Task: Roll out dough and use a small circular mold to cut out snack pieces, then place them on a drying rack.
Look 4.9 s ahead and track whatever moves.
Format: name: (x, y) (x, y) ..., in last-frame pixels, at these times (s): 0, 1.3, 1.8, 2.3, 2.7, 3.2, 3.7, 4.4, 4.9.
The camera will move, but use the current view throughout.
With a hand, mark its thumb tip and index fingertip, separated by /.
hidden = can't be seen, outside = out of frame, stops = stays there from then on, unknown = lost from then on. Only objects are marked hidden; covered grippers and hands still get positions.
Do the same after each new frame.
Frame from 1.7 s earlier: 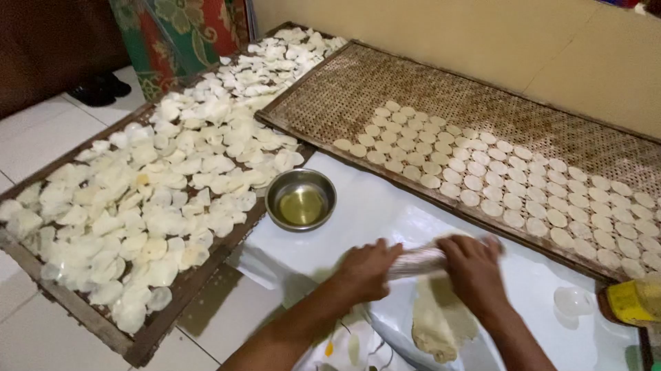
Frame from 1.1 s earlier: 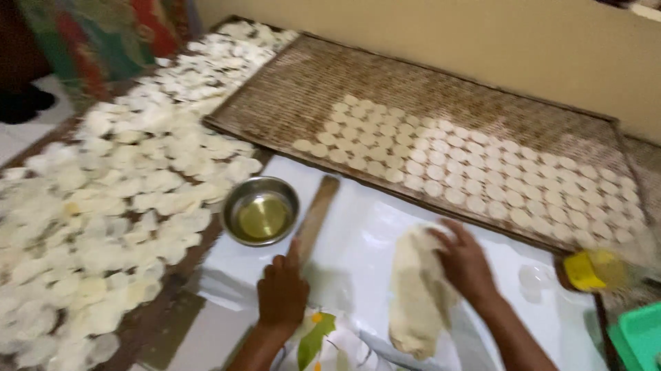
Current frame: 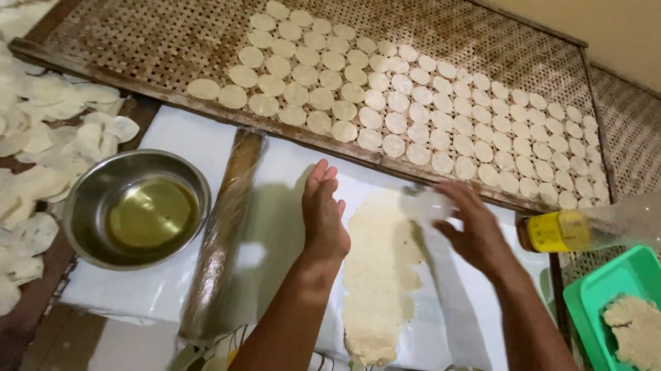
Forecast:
small translucent round plastic mold: (426, 207) (385, 204) (383, 194) (382, 209) (376, 209) (383, 207) (382, 204) (384, 198) (385, 195)
left hand: (331, 180)/(325, 163) (321, 180)/(319, 165) (343, 193)/(338, 168) (376, 192)/(380, 186) (359, 187)/(366, 193) (351, 211)/(355, 208) (343, 190)/(338, 186) (339, 199)/(328, 171) (352, 202)/(344, 173)
right hand: (434, 224)/(436, 187) (391, 222)/(373, 192) (384, 217)/(386, 172) (373, 243)/(369, 207) (364, 244)/(356, 210) (396, 243)/(352, 226) (402, 203)/(392, 181) (378, 211)/(386, 179) (386, 212)/(380, 178)

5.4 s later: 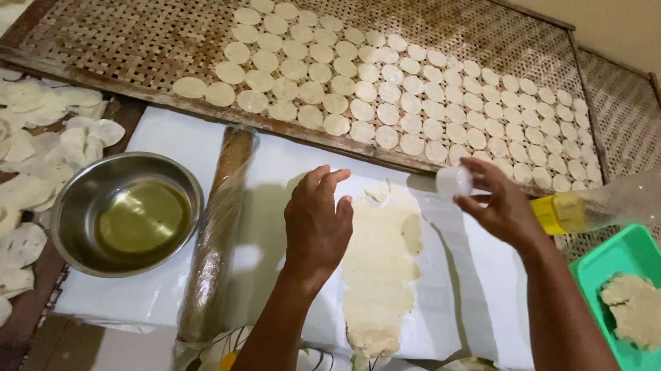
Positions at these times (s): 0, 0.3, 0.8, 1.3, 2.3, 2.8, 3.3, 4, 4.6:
small translucent round plastic mold: (453, 182) (442, 195) (406, 200) (407, 199) (403, 197) (405, 200) (436, 174) (360, 209) (360, 203)
left hand: (348, 199)/(342, 174) (348, 209)/(348, 186) (351, 208)/(349, 185) (353, 213)/(353, 189) (349, 216)/(351, 191) (343, 215)/(348, 189) (336, 210)/(339, 184) (337, 207)/(335, 180) (337, 213)/(342, 186)
right hand: (455, 199)/(462, 160) (443, 210)/(446, 173) (416, 220)/(403, 183) (406, 218)/(409, 183) (404, 210)/(413, 182) (413, 214)/(399, 187) (444, 176)/(442, 163) (372, 228)/(356, 196) (362, 225)/(364, 189)

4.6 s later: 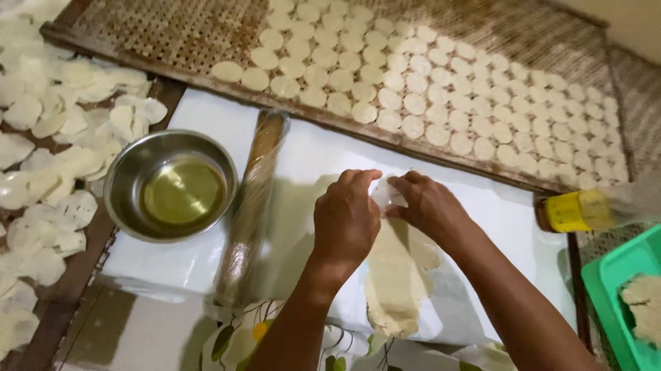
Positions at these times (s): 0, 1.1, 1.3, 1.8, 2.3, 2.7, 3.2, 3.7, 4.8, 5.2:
small translucent round plastic mold: (387, 194) (406, 177) (432, 192) (411, 210) (413, 208) (413, 209) (412, 207) (410, 209) (396, 224) (391, 228)
right hand: (387, 215)/(391, 180) (401, 192)/(401, 171) (437, 215)/(436, 175) (420, 230)/(411, 193) (414, 223)/(418, 193) (426, 222)/(406, 200) (416, 220)/(413, 189) (415, 229)/(405, 189) (404, 244)/(394, 201) (388, 245)/(378, 208)

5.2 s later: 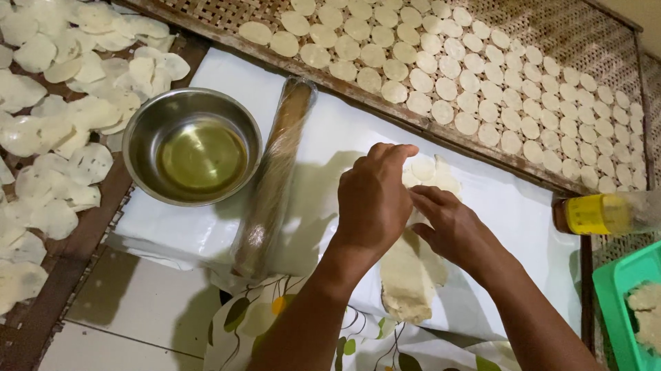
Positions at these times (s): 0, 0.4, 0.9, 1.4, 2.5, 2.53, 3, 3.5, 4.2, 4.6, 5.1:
small translucent round plastic mold: (417, 214) (414, 206) (414, 209) (420, 192) (430, 216) (432, 215) (433, 220) (434, 218) (551, 205) (473, 209) (465, 210)
left hand: (397, 182)/(410, 147) (405, 186)/(410, 150) (401, 181)/(414, 147) (395, 184)/(415, 154) (395, 181)/(417, 152) (396, 182)/(418, 153) (402, 185)/(425, 153) (401, 189)/(427, 160) stops
right hand: (413, 231)/(405, 192) (407, 224)/(406, 192) (413, 225)/(404, 202) (424, 206)/(433, 169) (429, 233)/(436, 200) (430, 233)/(438, 200) (443, 236)/(430, 204) (436, 227)/(447, 200) (549, 226)/(567, 188) (482, 232)/(477, 190) (475, 235)/(466, 193)

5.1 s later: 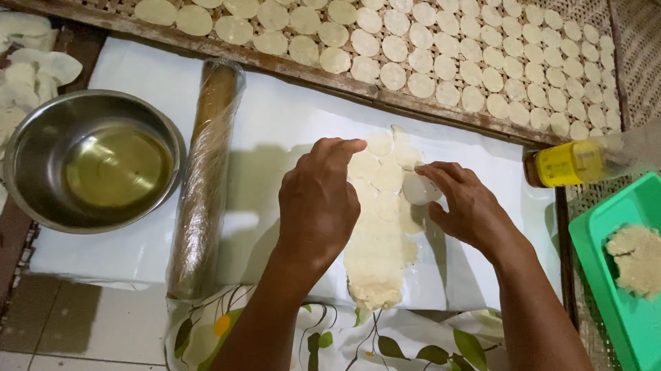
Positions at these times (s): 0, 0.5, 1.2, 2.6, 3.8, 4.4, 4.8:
small translucent round plastic mold: (420, 188) (418, 186) (421, 189) (358, 229) (360, 224) (429, 188) (394, 232)
left hand: (338, 182)/(357, 144) (339, 179)/(358, 144) (343, 175)/(363, 146) (328, 173)/(341, 136) (338, 182)/(344, 141) (329, 179)/(350, 143) (333, 179)/(353, 142)
right hand: (433, 214)/(420, 169) (429, 202)/(419, 167) (426, 204)/(410, 174) (368, 250)/(355, 209) (355, 241)/(351, 222) (434, 214)/(440, 160) (408, 255)/(388, 210)

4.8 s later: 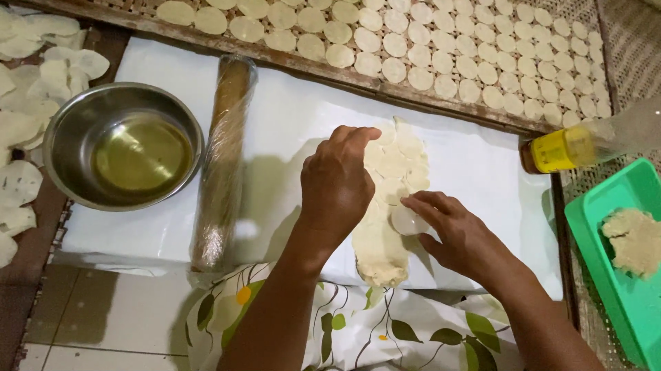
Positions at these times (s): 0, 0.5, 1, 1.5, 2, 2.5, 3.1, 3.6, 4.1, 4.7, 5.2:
small translucent round plastic mold: (409, 218) (394, 216) (391, 216) (403, 218) (445, 186) (464, 200) (423, 209) (468, 203) stops
left hand: (353, 167)/(372, 131) (352, 166)/(370, 130) (353, 171)/(371, 141) (356, 163)/(377, 131) (381, 280)/(398, 258) (383, 299)/(394, 264) (387, 298)/(392, 262) (402, 145)/(417, 107) (377, 132)/(382, 102) (381, 141)/(390, 109) (383, 141)/(389, 107)
right hand: (423, 241)/(403, 198) (405, 237)/(389, 198) (393, 236)/(392, 192) (407, 235)/(399, 200) (457, 196)/(456, 174) (474, 223)/(473, 176) (438, 232)/(428, 186) (481, 158)/(475, 149) (416, 120)/(408, 112) (416, 131)/(409, 116) (435, 129)/(436, 131)

